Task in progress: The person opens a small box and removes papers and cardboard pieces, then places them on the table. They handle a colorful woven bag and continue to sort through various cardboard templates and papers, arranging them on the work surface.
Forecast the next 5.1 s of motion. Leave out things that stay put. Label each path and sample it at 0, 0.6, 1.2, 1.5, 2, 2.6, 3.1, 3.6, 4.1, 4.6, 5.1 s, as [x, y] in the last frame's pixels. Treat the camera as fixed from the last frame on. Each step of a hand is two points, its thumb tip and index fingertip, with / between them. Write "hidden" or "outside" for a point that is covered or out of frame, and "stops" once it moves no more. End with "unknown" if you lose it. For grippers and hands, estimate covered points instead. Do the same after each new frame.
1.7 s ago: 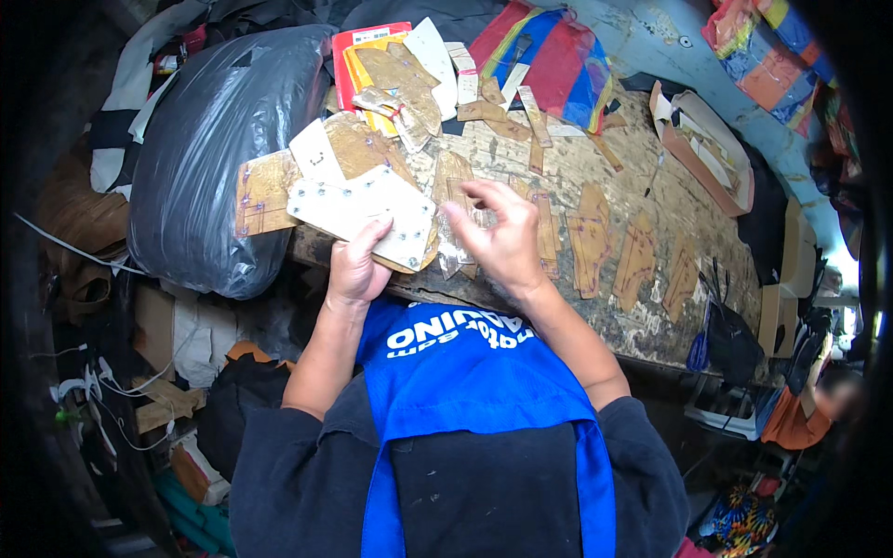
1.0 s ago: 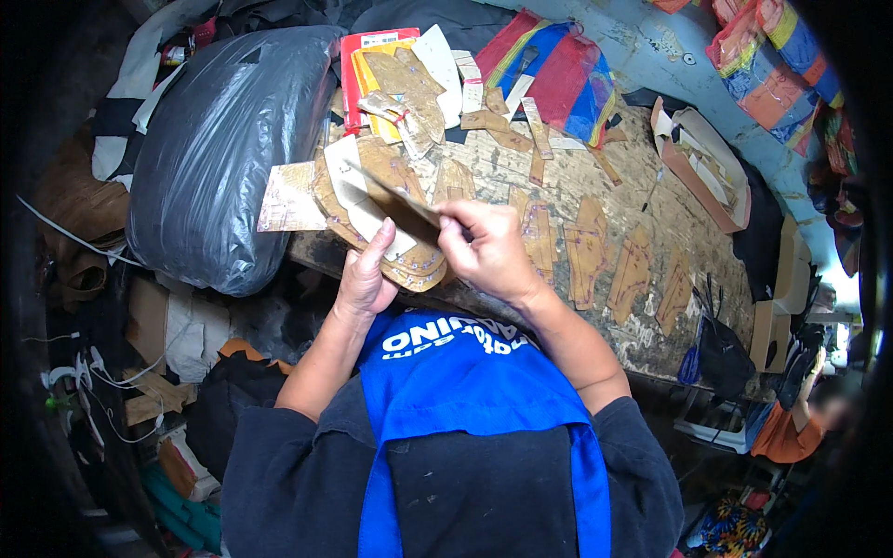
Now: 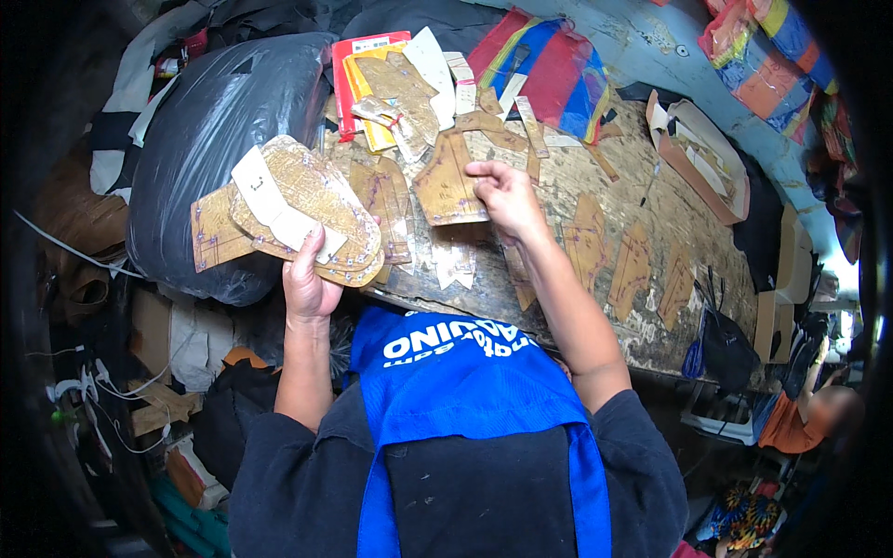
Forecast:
brown angular cardboard template with white back: [449, 181] [426, 98] stops
curved cardboard strip with white back: [279, 209] [342, 180] [428, 163] [437, 175] [486, 153] [498, 153] [603, 176] [679, 248] [629, 247] [572, 240] [532, 246]
brown tongue-shaped cardboard template: [321, 202] [368, 154] [361, 195] [368, 198] [380, 202] [355, 199] [342, 202] [347, 198] [373, 196] [374, 191] [414, 193]
brown angular cardboard template with white back: [223, 229] [277, 198] [282, 193] [284, 192] [297, 189] [272, 196] [264, 202] [270, 194] [292, 183] [294, 180] [323, 167]
left hand: [316, 227]/[326, 198] [395, 242]/[390, 214] [407, 258]/[396, 207] [409, 263]/[400, 212] [419, 269]/[415, 218] [393, 260]/[387, 209] [378, 258]/[368, 207] [382, 254]/[376, 202] [407, 254]/[404, 201] [413, 251]/[411, 200] [441, 262]/[446, 209]
right hand: [474, 183]/[468, 162] [350, 227]/[361, 185] [430, 180]/[416, 162] [450, 186]/[445, 170] [493, 184]/[494, 168] [495, 185]/[498, 168] [610, 186]/[614, 175] [678, 262]/[682, 250] [632, 264]/[637, 250] [582, 256]/[584, 239] [539, 239]/[552, 217]

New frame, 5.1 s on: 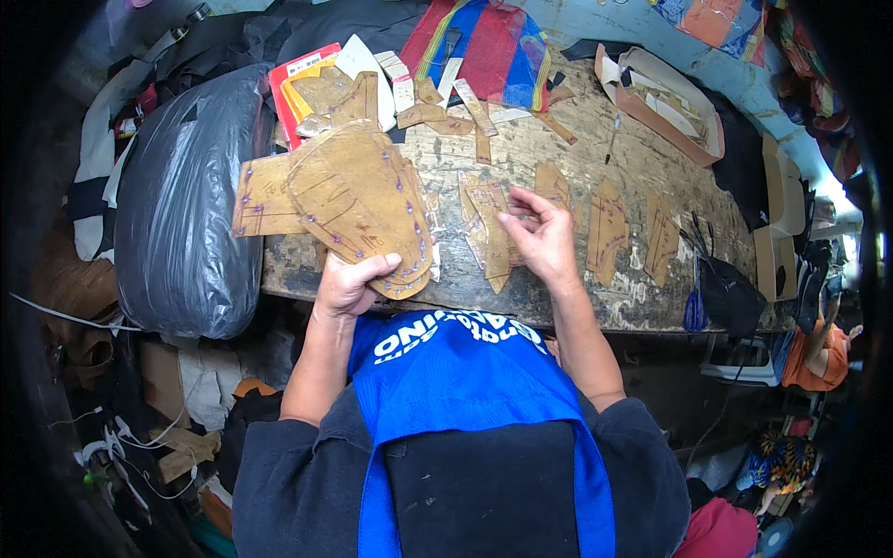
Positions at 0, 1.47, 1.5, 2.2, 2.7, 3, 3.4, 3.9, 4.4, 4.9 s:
curved cardboard strip with white back: [493, 227] [459, 103] stops
brown tongue-shaped cardboard template: [360, 199] [337, 183] [340, 183] [356, 171] [525, 73] [618, 134] [614, 184] [492, 248] stops
brown tongue-shaped cardboard template: hidden hidden hidden [299, 202] [279, 201] [241, 227] [277, 216] [354, 199] [402, 207] [415, 213]
brown angular cardboard template with white back: [266, 195] [256, 190] [256, 190] [239, 189] [185, 220] [166, 263] [191, 239] [252, 187] [279, 184] [228, 204]
left hand: [394, 262]/[394, 208] [385, 249]/[377, 197] [386, 250]/[377, 196] [361, 250]/[360, 194] [305, 250]/[302, 191] [266, 264]/[250, 210] [299, 260]/[287, 205] [376, 252]/[380, 195] [397, 261]/[390, 203] [347, 253]/[338, 205]
right hand: [497, 219]/[509, 193] [380, 207]/[394, 149] [383, 205]/[396, 147] [395, 193]/[405, 153] [560, 97]/[572, 81] [641, 157]/[649, 146] [628, 203]/[635, 192] [514, 221]/[536, 193] [434, 221]/[448, 182] [427, 217]/[455, 185]

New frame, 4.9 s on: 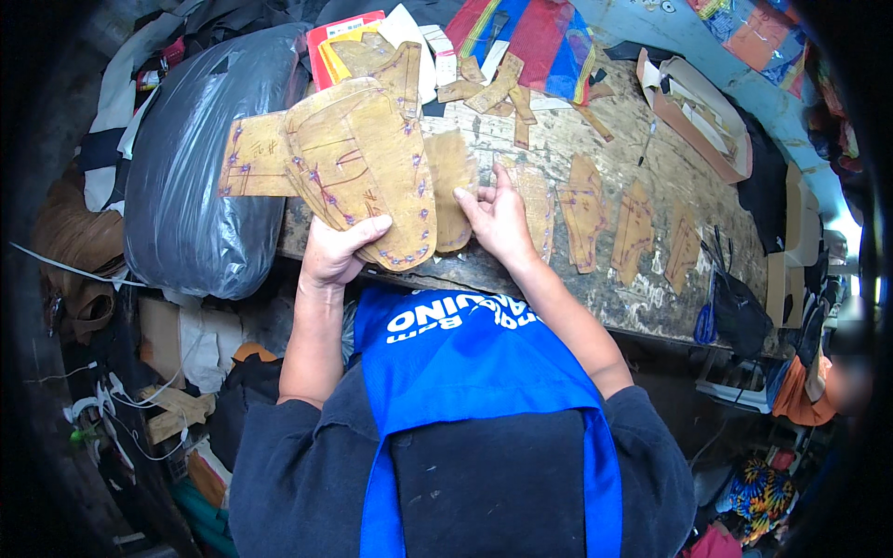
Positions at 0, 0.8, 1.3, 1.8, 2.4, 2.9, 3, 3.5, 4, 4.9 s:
brown tongue-shaped cardboard template: [374, 174] [412, 153] hidden hidden hidden [334, 196] stops
tongue-shaped template with white labelled back: hidden [344, 177] [384, 166] [442, 84] stops
brown tongue-shaped cardboard template: hidden hidden [328, 186] [352, 166] [558, 136] [617, 191] [615, 196] [591, 213] stops
brown tongue-shaped cardboard template: hidden hidden hidden hidden [363, 187] [421, 180] [433, 175] [485, 162] [550, 156] [691, 245]
brown tongue-shaped cardboard template: hidden hidden hidden hidden hidden hidden hidden hidden [479, 177] [588, 197]
brown angular cardboard template with white back: [257, 156] [234, 180] [267, 168] [253, 161] [270, 176] [335, 148] [346, 136] [409, 110] [404, 112] [471, 131]
curved cardboard strip with white back: hidden hidden hidden hidden [407, 288] [453, 277] [466, 272] [501, 250] [480, 239] [522, 225]
left hand: [379, 220]/[374, 170] [354, 227]/[348, 180] [377, 227]/[371, 177] [371, 214]/[357, 168] [386, 249]/[391, 188] [437, 241]/[450, 188] [450, 236]/[460, 184] [497, 221]/[497, 178] [474, 202]/[481, 193] [520, 199]/[523, 175]
right hand: [461, 194]/[491, 165] [409, 195]/[410, 186] [405, 186]/[401, 172] [377, 136]/[387, 118] [602, 132]/[603, 115] [658, 197]/[656, 189] [654, 202]/[652, 192] [536, 206]/[552, 172] [589, 181]/[587, 175] [619, 211]/[625, 199]

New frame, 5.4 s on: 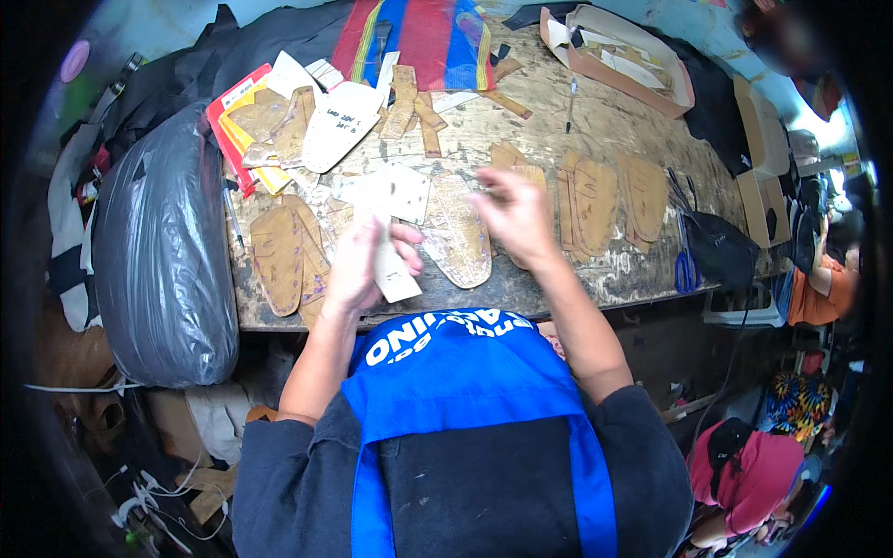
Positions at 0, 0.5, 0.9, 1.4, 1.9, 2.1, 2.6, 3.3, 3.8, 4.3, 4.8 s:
curved cardboard strip with white back: [402, 102] [402, 102] [402, 102] [402, 102] [402, 102] [402, 102] [402, 102] [402, 102] [402, 102] [402, 102] [431, 80]
brown angular cardboard template with white back: [393, 193] [378, 167] [506, 162] [441, 207] stops
curved cardboard strip with white back: [385, 251] [309, 256] [295, 241] [305, 226] [340, 216] [310, 178] [301, 105] [235, 140] [235, 140] hidden hidden
colorful striped woven bag: [414, 43] [414, 43] [414, 43] [414, 43] [414, 43] [414, 43] [414, 43] [411, 21] [391, 21] [246, 47] [245, 80]
left hand: [365, 215]/[396, 195] [262, 238]/[318, 207] [242, 225]/[306, 182] [290, 193]/[333, 159] [351, 215]/[345, 186] [319, 182]/[303, 159] [357, 155]/[337, 117] [389, 116]/[370, 91] [371, 33]/[382, 25] [233, 59]/[197, 70] [434, 113]/[405, 92]
right hand: [479, 200]/[486, 177] [418, 181]/[419, 167] [523, 178]/[539, 143] [474, 235]/[492, 191] [405, 245]/[398, 229] [418, 248]/[416, 238] [423, 135]/[439, 122] [458, 13]/[469, 9] [390, 97]/[381, 84] [502, 88]/[500, 74] [508, 93]/[517, 75]

